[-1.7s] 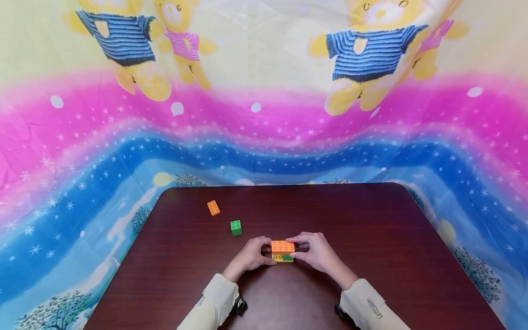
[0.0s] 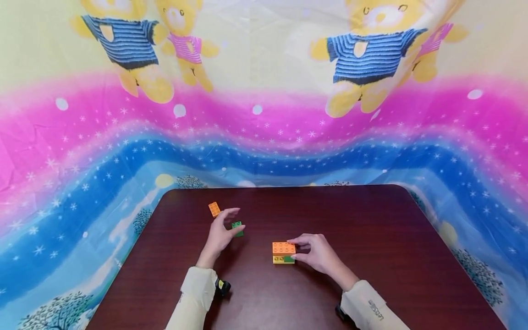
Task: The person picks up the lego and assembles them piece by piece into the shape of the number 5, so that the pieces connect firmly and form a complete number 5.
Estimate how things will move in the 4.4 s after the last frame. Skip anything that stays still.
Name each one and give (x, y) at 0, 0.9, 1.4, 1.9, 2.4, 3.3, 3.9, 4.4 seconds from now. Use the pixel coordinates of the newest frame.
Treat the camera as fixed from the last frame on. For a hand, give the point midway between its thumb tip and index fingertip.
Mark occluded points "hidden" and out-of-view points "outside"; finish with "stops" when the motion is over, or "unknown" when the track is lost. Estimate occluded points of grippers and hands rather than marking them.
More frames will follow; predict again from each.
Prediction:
green square lego brick: (238, 229) (237, 227) (237, 228) (241, 228) (249, 228) (269, 235) (275, 241) (276, 242)
left hand: (244, 219) (242, 228) (242, 230) (246, 229) (255, 229) (275, 237) (281, 243) (283, 244)

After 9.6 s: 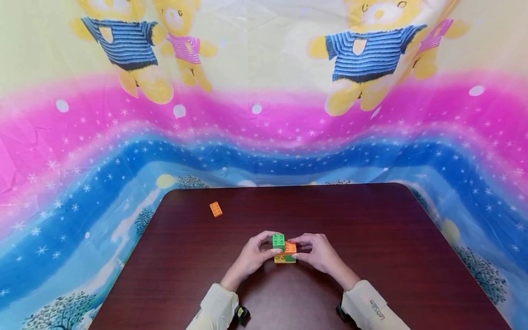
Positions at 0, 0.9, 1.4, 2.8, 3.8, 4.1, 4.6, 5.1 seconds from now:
left hand: (284, 244) (284, 244) (274, 241) (223, 201) (222, 209) stops

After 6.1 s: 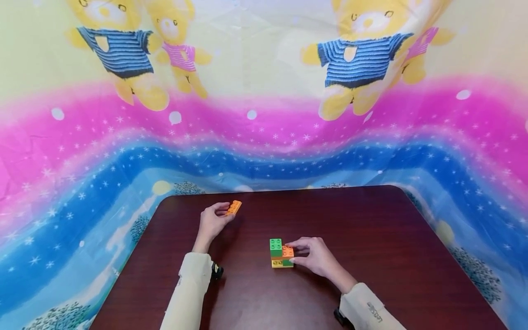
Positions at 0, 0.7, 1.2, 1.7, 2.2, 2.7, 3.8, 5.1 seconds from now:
flat orange lego brick: (233, 209) (241, 209) (249, 210) (258, 213) (264, 218) (270, 223) (279, 237) (281, 241)
left hand: (234, 210) (243, 212) (251, 213) (259, 216) (266, 221) (272, 227) (280, 240) (282, 243)

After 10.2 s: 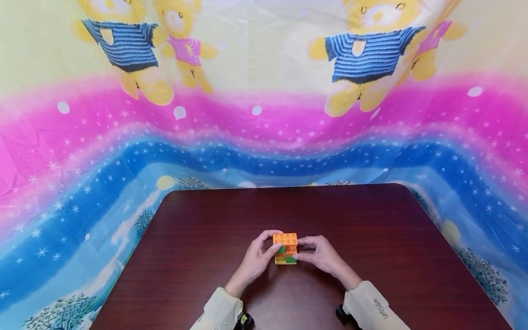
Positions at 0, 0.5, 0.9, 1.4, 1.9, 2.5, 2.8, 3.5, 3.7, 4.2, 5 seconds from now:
green square lego brick: (282, 249) (282, 249) (282, 249) (282, 249) (282, 249) (282, 249) (283, 246) (280, 232) (279, 229) (280, 222) (282, 216)
flat orange lego brick: (285, 238) (285, 239) (285, 239) (285, 239) (285, 239) (285, 238) (286, 235) (285, 222) (284, 218) (284, 213) (286, 208)
orange, green and yellow lego stack: (286, 257) (286, 256) (286, 256) (286, 257) (286, 257) (286, 256) (285, 255) (284, 246) (285, 243) (285, 238) (288, 234)
left hand: (285, 240) (285, 240) (285, 240) (285, 240) (285, 241) (285, 239) (285, 235) (281, 221) (280, 218) (280, 213) (283, 210)
right hand: (295, 250) (295, 250) (296, 250) (295, 251) (295, 251) (295, 250) (295, 249) (294, 237) (294, 234) (294, 228) (296, 223)

